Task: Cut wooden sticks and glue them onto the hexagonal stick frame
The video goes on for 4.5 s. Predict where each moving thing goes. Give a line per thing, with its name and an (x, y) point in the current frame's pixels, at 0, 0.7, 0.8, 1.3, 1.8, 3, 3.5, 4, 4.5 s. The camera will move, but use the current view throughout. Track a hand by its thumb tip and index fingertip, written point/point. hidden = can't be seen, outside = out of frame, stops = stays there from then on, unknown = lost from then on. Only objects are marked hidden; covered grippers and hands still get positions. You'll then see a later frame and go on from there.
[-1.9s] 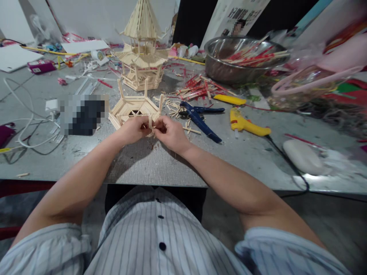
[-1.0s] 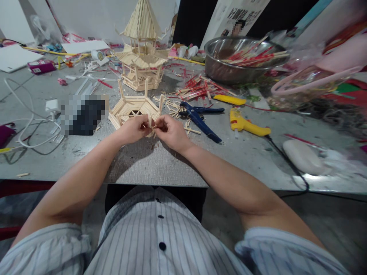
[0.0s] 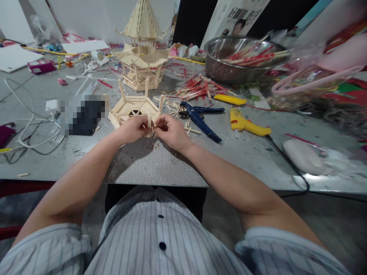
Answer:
right hand: (154, 130)/(155, 126) (153, 129)/(156, 126) (154, 130)/(156, 126) (153, 129)/(155, 126) (153, 129)/(155, 125) (171, 126)/(171, 127) (170, 127)/(167, 127) (169, 132)/(168, 133) (166, 126)/(166, 129)

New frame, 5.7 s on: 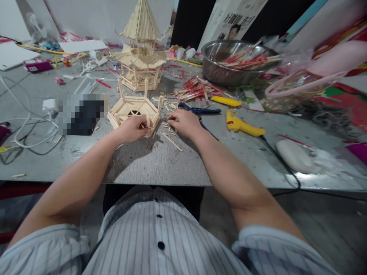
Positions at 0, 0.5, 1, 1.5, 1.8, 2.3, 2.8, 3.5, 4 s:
short wooden stick piece: (168, 118) (161, 121) (152, 128) stops
right hand: (169, 121)/(167, 123) (161, 122)/(160, 123) (151, 130)/(155, 130) (151, 130)/(153, 129) (150, 130)/(153, 129) (154, 130)/(149, 131) (152, 130)/(151, 130) (152, 130)/(152, 129) (148, 130)/(153, 129)

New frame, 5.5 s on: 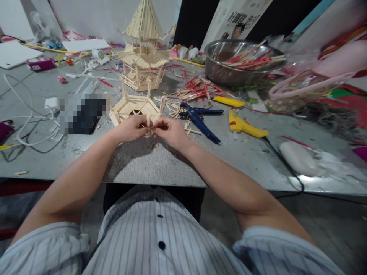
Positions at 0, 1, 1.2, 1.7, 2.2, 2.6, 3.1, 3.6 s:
short wooden stick piece: (151, 128) (152, 128) (153, 128) (152, 128) (163, 116) (167, 110) (170, 112) (173, 114)
left hand: (149, 130)/(150, 131) (148, 130)/(151, 133) (149, 131)/(150, 132) (149, 130)/(149, 133) (150, 121)/(143, 122) (156, 115)/(158, 112) (170, 108)/(172, 113) (169, 118)/(172, 118)
right hand: (152, 130)/(153, 129) (154, 130)/(150, 129) (156, 131)/(151, 130) (153, 131)/(152, 129) (160, 117)/(165, 116) (164, 110)/(170, 108) (170, 116)/(173, 115) (177, 113)/(175, 108)

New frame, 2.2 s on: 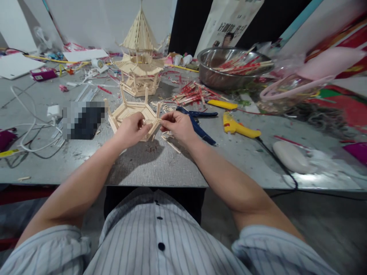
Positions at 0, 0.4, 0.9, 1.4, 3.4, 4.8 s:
short wooden stick piece: (160, 120) (163, 114) (166, 117) (169, 119) (167, 124) (171, 124)
left hand: (148, 126)/(141, 126) (153, 120)/(155, 117) (166, 112)/(169, 117) (165, 122)/(168, 122) (166, 124)/(165, 128) (168, 125)/(168, 130)
right hand: (157, 122)/(162, 120) (160, 115)/(166, 113) (166, 121)/(170, 119) (173, 117)/(171, 112) unknown

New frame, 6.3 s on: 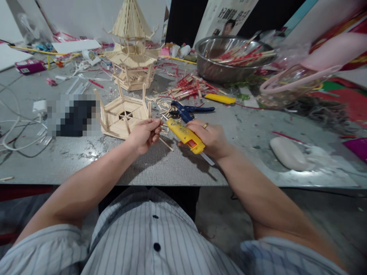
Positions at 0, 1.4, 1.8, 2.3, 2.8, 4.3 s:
yellow hot glue gun: (186, 135) (190, 135) (193, 133) (194, 132) (192, 133) (187, 139)
right hand: (181, 139)/(183, 131) (183, 140)/(185, 132) (183, 143)/(190, 134) (184, 143)/(192, 133) (183, 138)/(189, 128) (188, 135)/(184, 132)

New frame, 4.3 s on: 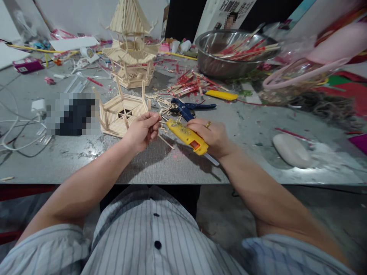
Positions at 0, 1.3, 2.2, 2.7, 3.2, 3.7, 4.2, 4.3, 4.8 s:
yellow hot glue gun: (188, 137) (195, 133) (197, 132) (198, 130) (241, 97) (241, 110) (226, 119) (227, 120) (233, 123)
right hand: (189, 133)/(185, 130) (184, 137)/(191, 131) (184, 136)/(191, 131) (185, 136)/(192, 130) (220, 105)/(235, 101) (226, 118)/(242, 116) (219, 114)/(226, 108) (206, 108)/(206, 108) (157, 124)/(158, 124)

